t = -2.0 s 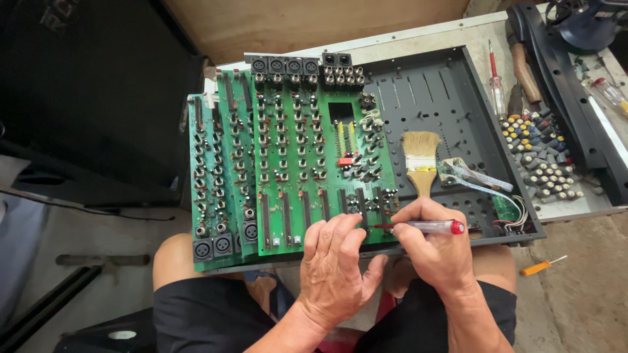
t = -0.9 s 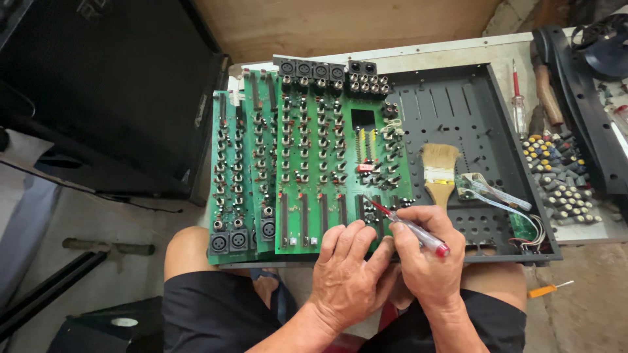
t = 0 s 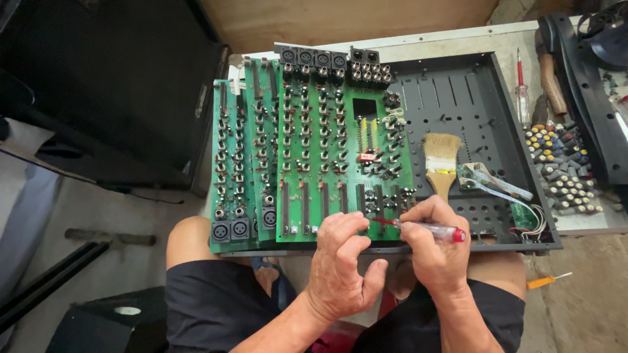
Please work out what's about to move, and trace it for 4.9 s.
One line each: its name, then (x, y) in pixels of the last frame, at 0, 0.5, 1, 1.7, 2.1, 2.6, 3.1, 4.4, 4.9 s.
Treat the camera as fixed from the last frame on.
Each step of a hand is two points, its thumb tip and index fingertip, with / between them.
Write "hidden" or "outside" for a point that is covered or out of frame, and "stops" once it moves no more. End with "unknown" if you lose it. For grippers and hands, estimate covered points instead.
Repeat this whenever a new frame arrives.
clear tester screwdriver with red cap: (418, 227) (412, 209) (390, 219) (390, 221) (389, 220) (401, 231) (395, 210) (380, 162) (385, 177)
left hand: (383, 261)/(366, 237) (373, 242)/(366, 225) (370, 241)/(368, 223) (369, 241)/(368, 223) (357, 241)/(347, 215) (347, 238)/(337, 210) (358, 240)/(358, 224) (351, 226)/(318, 199) (353, 227)/(320, 198)
right hand: (410, 225)/(407, 223) (410, 213)/(412, 201) (393, 224)/(392, 210) (389, 223)/(388, 211) (389, 222)/(388, 211) (405, 232)/(397, 226) (401, 219)/(400, 204) (363, 165)/(365, 165) (367, 183)/(368, 182)

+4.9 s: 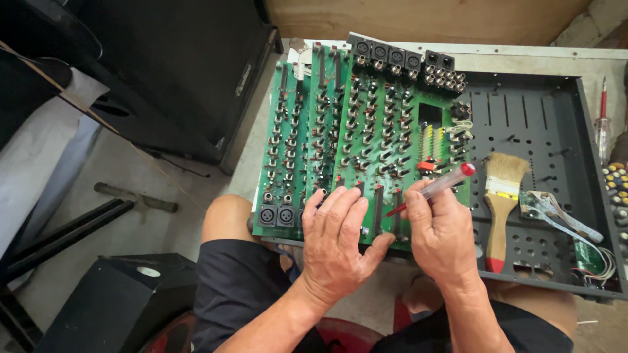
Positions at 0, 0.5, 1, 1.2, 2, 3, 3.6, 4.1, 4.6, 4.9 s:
clear tester screwdriver with red cap: (431, 190) (447, 194) (418, 209) (414, 206) (413, 192) (408, 199) (414, 216) (415, 202) (455, 209) (460, 210)
left hand: (390, 236)/(364, 200) (390, 235)/(362, 199) (385, 233)/(351, 199) (385, 234)/(354, 199) stops
right hand: (411, 194)/(411, 192) (442, 188)/(433, 190) (400, 204)/(402, 195) (398, 200)/(401, 193) (392, 186)/(393, 186) (388, 195)/(391, 188) (389, 213)/(392, 211) (392, 199)/(395, 192) (436, 201)/(431, 198) (440, 200)/(437, 197)

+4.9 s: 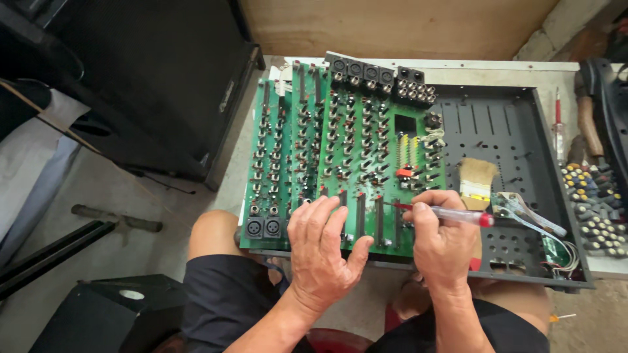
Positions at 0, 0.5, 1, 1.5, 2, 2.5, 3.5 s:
clear tester screwdriver with red cap: (440, 212) (434, 216) (413, 211) (405, 212) (416, 229) (423, 220) (441, 221)
left hand: (369, 237)/(342, 207) (368, 237)/(341, 209) (369, 237)/(344, 209) (371, 238)/(346, 208) (374, 238)/(348, 207) (374, 237)/(347, 207) (399, 280)/(390, 247)
right hand: (420, 203)/(418, 201) (415, 205)/(410, 205) (395, 203)/(395, 199) (385, 204)/(387, 201) (393, 222)/(395, 222) (401, 214)/(397, 217) (415, 212)/(419, 207)

